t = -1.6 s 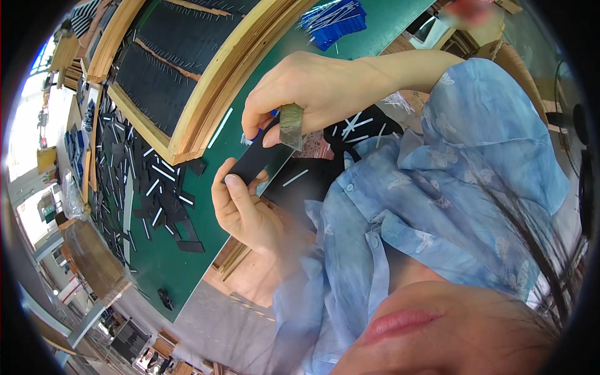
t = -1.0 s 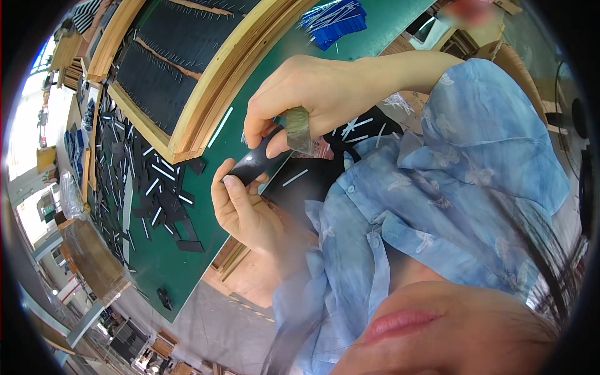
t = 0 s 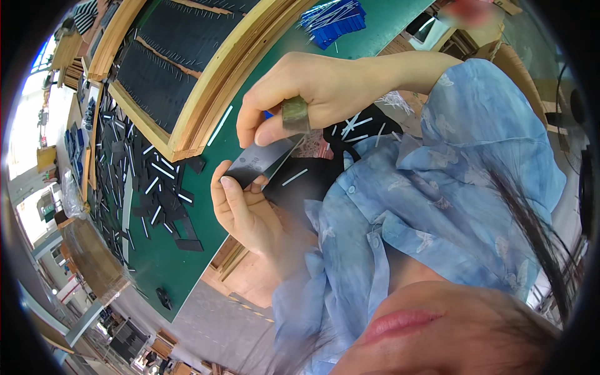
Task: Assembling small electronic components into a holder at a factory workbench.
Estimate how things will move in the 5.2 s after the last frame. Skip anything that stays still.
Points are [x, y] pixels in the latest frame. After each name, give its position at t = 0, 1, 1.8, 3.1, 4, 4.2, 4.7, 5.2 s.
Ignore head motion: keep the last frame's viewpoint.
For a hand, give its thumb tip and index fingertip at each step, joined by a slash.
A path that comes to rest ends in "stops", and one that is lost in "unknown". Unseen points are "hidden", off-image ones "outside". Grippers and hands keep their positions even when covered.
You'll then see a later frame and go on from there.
black rectangular holder strip: [261, 157] [246, 146] [230, 159] [220, 165] [242, 134] [249, 126] [252, 127] [264, 128]
row of blue components with pins: hidden hidden [267, 107] [263, 113] [260, 134] [261, 133] [262, 137] [265, 130]
small metal blade: [295, 115] [260, 84] [310, 92] [303, 88] [314, 90] [316, 91] [315, 95] [306, 87]
left hand: [222, 179]/[224, 158] [231, 156]/[261, 126] [202, 187]/[205, 170] [192, 209]/[206, 178] unknown
right hand: [267, 149]/[253, 139] [262, 127]/[256, 116] [327, 156]/[312, 158] [286, 90]/[268, 81] [299, 111]/[270, 96] [300, 111]/[271, 96] [296, 117]/[270, 101] [295, 116]/[268, 103]

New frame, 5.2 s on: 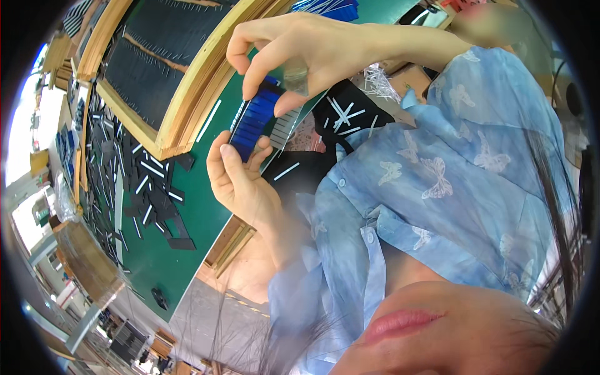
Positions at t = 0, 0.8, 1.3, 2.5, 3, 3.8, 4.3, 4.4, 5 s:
black rectangular holder strip: [252, 122] [252, 125] [252, 125] [248, 131] [251, 130] [252, 131] [258, 132] stops
row of blue components with pins: [253, 124] [250, 129] [249, 129] [245, 135] [246, 136] [248, 135] [257, 134] [258, 133] [262, 132]
small metal blade: [296, 77] [292, 80] [292, 78] [292, 82] [293, 84] [299, 81] [282, 70] [279, 68] [262, 58]
left hand: [221, 147]/[227, 133] [220, 152]/[225, 133] [219, 155]/[225, 134] [213, 161]/[220, 140] [216, 159]/[223, 138] [211, 157]/[225, 139] [218, 161]/[226, 138] [218, 163]/[225, 140] [232, 152]/[234, 136]
right hand: [284, 108]/[256, 95] [282, 117]/[256, 102] [280, 117]/[253, 102] [278, 126]/[251, 108] [279, 131]/[248, 114] [281, 129]/[252, 113] [282, 88]/[268, 91] [280, 87]/[272, 90] [264, 111]/[260, 69]

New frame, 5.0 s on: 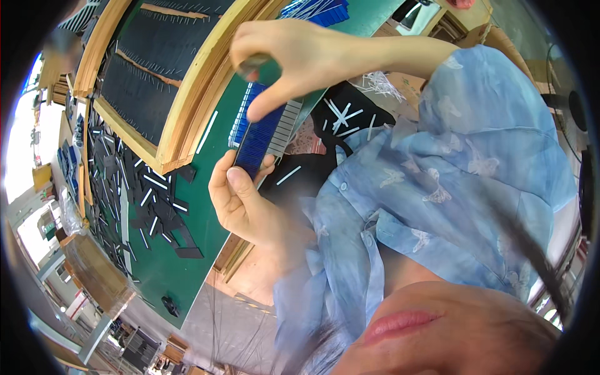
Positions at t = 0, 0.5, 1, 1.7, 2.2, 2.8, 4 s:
black rectangular holder strip: [258, 141] [241, 130] hidden hidden hidden hidden hidden
row of blue components with pins: [258, 142] [241, 131] hidden hidden hidden hidden hidden
small metal blade: [251, 67] hidden hidden [318, 121] [305, 130] hidden hidden
clear sheet with grey stripes: [285, 128] [285, 128] [285, 128] [279, 132] [275, 143] hidden hidden
neat stack of blue component rows: [244, 117] [244, 117] [244, 117] [244, 117] [244, 117] [234, 129] [230, 134]
empty wooden tray: [252, 278] [252, 278] [252, 278] [252, 278] [252, 278] [252, 278] [270, 266]
left hand: [229, 165]/[230, 148] [218, 146]/[227, 126] [206, 126]/[215, 100] [208, 195]/[207, 175] [216, 221]/[215, 203] [266, 134]/[216, 121] [306, 243]/[312, 240]
right hand: [257, 122]/[251, 78] [282, 102]/[259, 85] outside [315, 110]/[300, 109] [298, 122]/[295, 116] [267, 102]/[234, 94] [194, 164]/[176, 156]

